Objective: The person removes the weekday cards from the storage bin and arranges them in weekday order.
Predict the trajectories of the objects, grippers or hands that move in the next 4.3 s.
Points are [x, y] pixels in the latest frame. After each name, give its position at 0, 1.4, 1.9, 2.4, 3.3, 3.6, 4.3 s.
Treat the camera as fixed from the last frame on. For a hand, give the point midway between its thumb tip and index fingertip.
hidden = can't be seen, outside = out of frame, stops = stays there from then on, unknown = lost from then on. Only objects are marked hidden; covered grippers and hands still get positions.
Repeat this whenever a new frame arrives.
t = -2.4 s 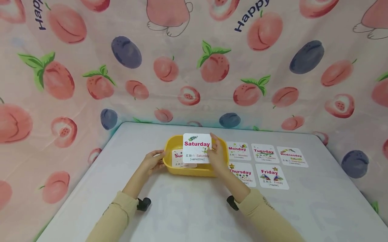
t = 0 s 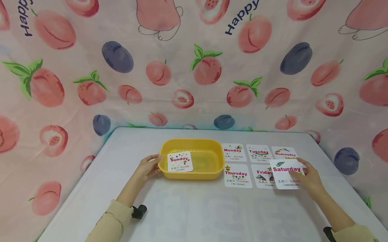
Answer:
white Saturday card: [288, 173] hidden hidden [295, 178] stops

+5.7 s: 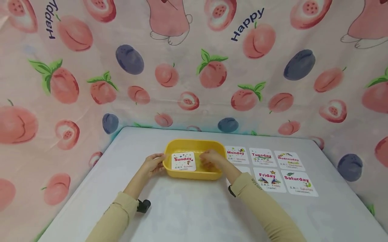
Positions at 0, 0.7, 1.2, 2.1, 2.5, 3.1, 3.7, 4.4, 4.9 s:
white Sunday card: [184, 161] [183, 161] [182, 160] [182, 158] [183, 154] [183, 150] [189, 150] [210, 167] [228, 181]
right hand: [201, 157] [194, 157] [195, 153] [193, 152] [196, 149] [195, 143] [203, 142] [224, 156] [239, 171]

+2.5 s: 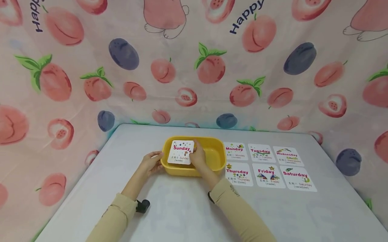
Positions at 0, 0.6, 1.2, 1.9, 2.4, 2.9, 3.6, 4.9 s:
white Sunday card: [181, 152] [181, 148] [188, 148] [209, 164] [227, 179] [237, 186] [242, 202] [243, 205]
right hand: [194, 147] [193, 141] [201, 139] [223, 153] [238, 168] [248, 176] [251, 191] [249, 197]

